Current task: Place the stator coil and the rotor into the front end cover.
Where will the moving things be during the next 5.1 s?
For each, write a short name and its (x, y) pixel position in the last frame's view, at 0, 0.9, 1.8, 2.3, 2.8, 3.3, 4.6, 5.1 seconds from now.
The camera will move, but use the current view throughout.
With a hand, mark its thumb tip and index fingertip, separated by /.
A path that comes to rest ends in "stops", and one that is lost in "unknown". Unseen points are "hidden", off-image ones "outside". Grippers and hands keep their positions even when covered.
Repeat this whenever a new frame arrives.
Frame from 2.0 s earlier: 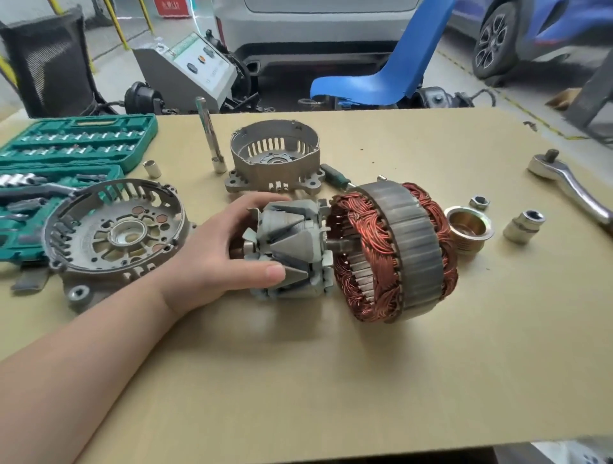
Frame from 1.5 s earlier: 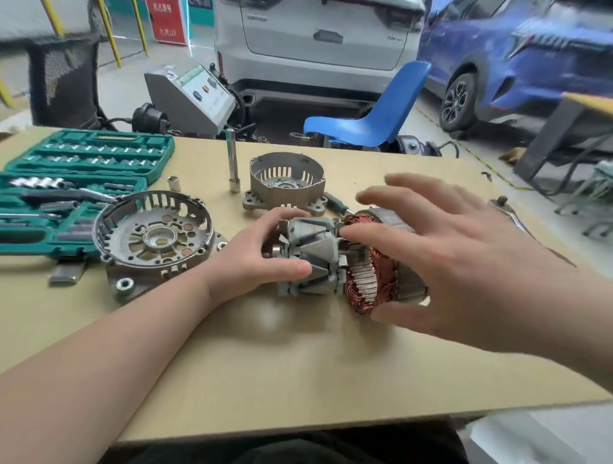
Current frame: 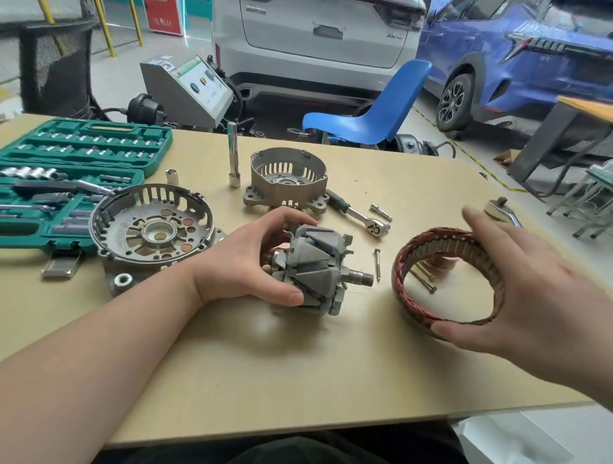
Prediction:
gray claw-pole rotor with shaft: (314, 269) (313, 264) (314, 260) (305, 246) (297, 245) (298, 254) (311, 264) (313, 268)
copper-wound stator coil ring: (448, 284) (399, 288) (410, 251) (385, 249) (359, 250) (355, 267) (354, 277) (363, 280)
left hand: (300, 294)/(313, 224) (304, 299)/(310, 222) (315, 296)/(312, 219) (297, 255)/(304, 209) (301, 259)/(308, 208) (310, 267)/(317, 219) (336, 294)/(335, 218) (340, 294)/(330, 220)
right hand: (432, 334)/(461, 207) (375, 294)/(379, 227) (436, 218)/(433, 182) (405, 211)/(402, 183) (366, 211)/(371, 181) (368, 231)/(372, 199) (399, 242)/(380, 220) (386, 269)/(371, 281)

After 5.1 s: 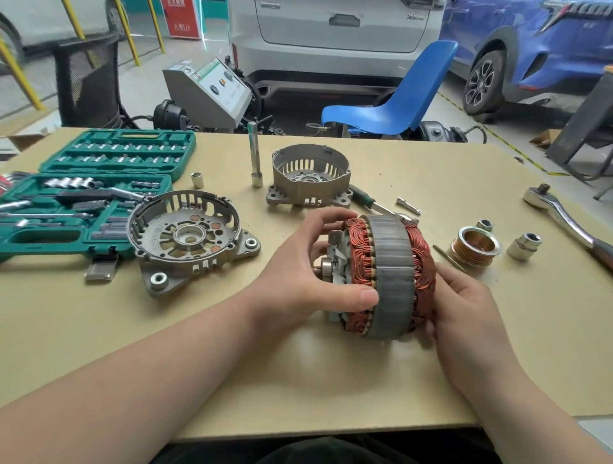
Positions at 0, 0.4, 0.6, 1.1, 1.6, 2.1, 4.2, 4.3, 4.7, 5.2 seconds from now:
gray claw-pole rotor with shaft: (339, 268) (337, 267) (336, 268) (396, 274) (341, 268) (340, 265) hidden (199, 184) (239, 242) (283, 252)
copper-wound stator coil ring: (390, 276) (387, 276) (385, 276) (352, 278) (324, 273) (324, 271) hidden (190, 209) (232, 262) (276, 278)
shallow gray slotted end cover: (188, 235) (188, 235) (188, 235) (188, 235) (188, 235) (188, 235) (166, 281) (180, 294) (180, 294) (239, 341)
left hand: (369, 296)/(355, 217) (363, 295)/(354, 220) (361, 296)/(351, 219) (348, 265)/(339, 209) (330, 231)/(335, 207) (317, 235)/(328, 210) (191, 230)/(178, 197) (186, 218)/(192, 202) (184, 367)/(182, 278) (234, 385)/(228, 265)
right hand: (417, 267)/(400, 280) (404, 278)/(392, 283) (417, 268)/(393, 277) (406, 269)/(395, 286) (359, 261)/(366, 283) (379, 274)/(370, 266) unknown

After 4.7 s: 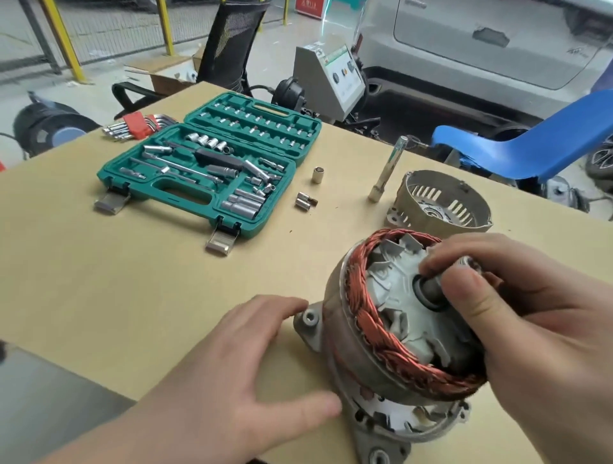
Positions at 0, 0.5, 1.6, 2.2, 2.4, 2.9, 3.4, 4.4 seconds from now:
gray claw-pole rotor with shaft: (420, 298) (469, 331) (474, 323) (472, 335) (475, 343) (466, 343) (444, 320) (431, 297)
copper-wound stator coil ring: (404, 318) (450, 357) (447, 345) (452, 352) (458, 358) (450, 356) (431, 338) (416, 316)
shallow gray slotted end cover: (383, 402) (374, 400) (392, 401) (405, 401) (411, 406) (415, 414) (411, 408) (398, 383)
left hand: (341, 429)/(323, 299) (349, 443)/(348, 288) (373, 426)/(371, 299) (375, 414)/(394, 299) (377, 420)/(418, 310) (376, 423)/(412, 295) (368, 403)/(396, 289) (381, 396)/(386, 249)
right hand: (453, 265)/(433, 267) (505, 303)/(476, 289) (503, 296)/(487, 296) (505, 312)/(483, 307) (517, 328)/(488, 295) (561, 382)/(483, 327) (525, 330)/(476, 305) (500, 283)/(451, 268)

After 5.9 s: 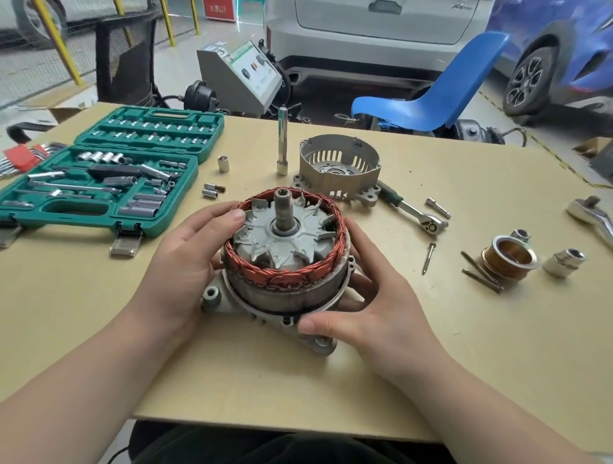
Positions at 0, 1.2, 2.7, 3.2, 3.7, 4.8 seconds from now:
gray claw-pole rotor with shaft: (284, 232) (281, 236) (294, 332) (277, 346) (282, 235) (300, 246)
copper-wound stator coil ring: (285, 251) (281, 242) (293, 288) (277, 301) (282, 346) (295, 357)
shallow gray slotted end cover: (280, 304) (282, 303) (295, 232) (281, 243) (284, 279) (294, 284)
left hand: (241, 216)/(251, 206) (223, 210)/(245, 216) (234, 218)/(243, 222) unknown
right hand: (299, 332)/(339, 222) (335, 226)/(310, 226) (318, 341)/(335, 226) (294, 343)/(334, 225) (298, 313)/(336, 234) (338, 252)/(331, 235)

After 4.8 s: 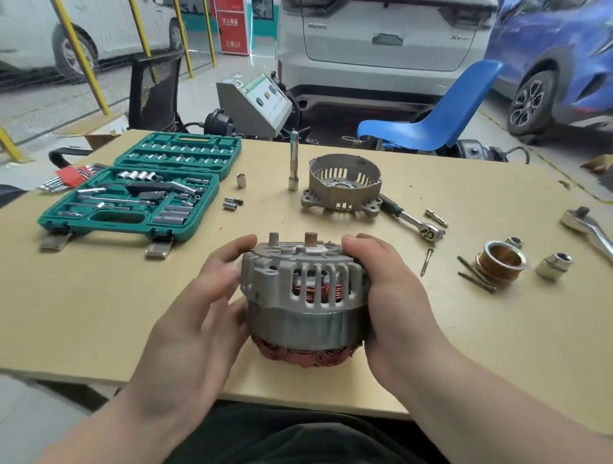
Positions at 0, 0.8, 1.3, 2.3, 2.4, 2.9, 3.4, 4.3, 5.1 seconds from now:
gray claw-pole rotor with shaft: (310, 241) (304, 206) (298, 207) (297, 214) (297, 215) (295, 216) (292, 212) (312, 207) (299, 208)
copper-wound stator coil ring: (306, 333) (300, 290) (297, 291) (297, 298) (297, 300) (296, 301) (293, 302) (303, 288) (296, 290)
shallow gray slotted end cover: (306, 273) (302, 228) (296, 228) (295, 235) (295, 236) (294, 237) (290, 232) (306, 229) (296, 230)
left hand: (258, 244)/(268, 243) (257, 226)/(258, 204) (253, 195)/(282, 196) (250, 209)/(250, 180) (248, 210)/(247, 176) (246, 209)/(250, 178) (242, 209)/(231, 187) (261, 204)/(250, 179) (249, 210)/(244, 196)
right hand: (341, 244)/(336, 235) (336, 219)/(346, 182) (331, 212)/(336, 175) (333, 223)/(332, 185) (333, 223)/(334, 184) (329, 222)/(342, 178) (323, 212)/(337, 191) (344, 216)/(343, 199) (327, 211)/(308, 211)

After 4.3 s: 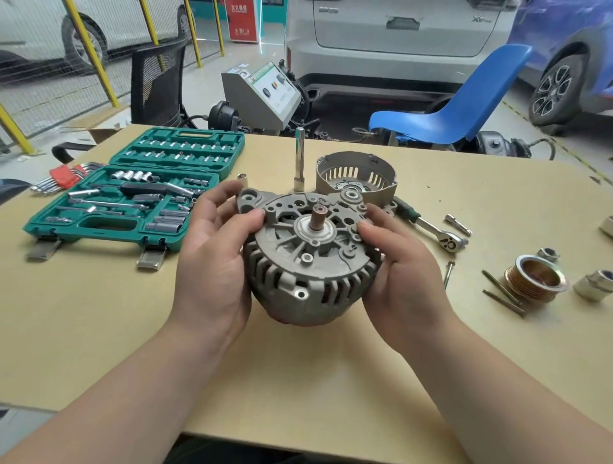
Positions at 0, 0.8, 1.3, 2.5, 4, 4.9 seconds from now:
gray claw-pole rotor with shaft: (317, 219) (304, 220) (298, 229) (304, 297) (305, 246) (282, 261)
copper-wound stator coil ring: (306, 312) (298, 316) (299, 324) (312, 186) (307, 281) (291, 285)
shallow gray slotted end cover: (310, 244) (299, 245) (296, 253) (318, 246) (308, 332) (297, 346)
left hand: (259, 217)/(247, 187) (245, 224)/(241, 205) (283, 254)/(291, 254) (289, 295)/(305, 166) (273, 292)/(273, 247) (302, 197)/(317, 196)
right hand: (355, 231)/(353, 207) (335, 226)/(313, 224) (333, 231)/(312, 230) (386, 198)/(307, 214) (342, 255)/(328, 224) (380, 222)/(372, 227)

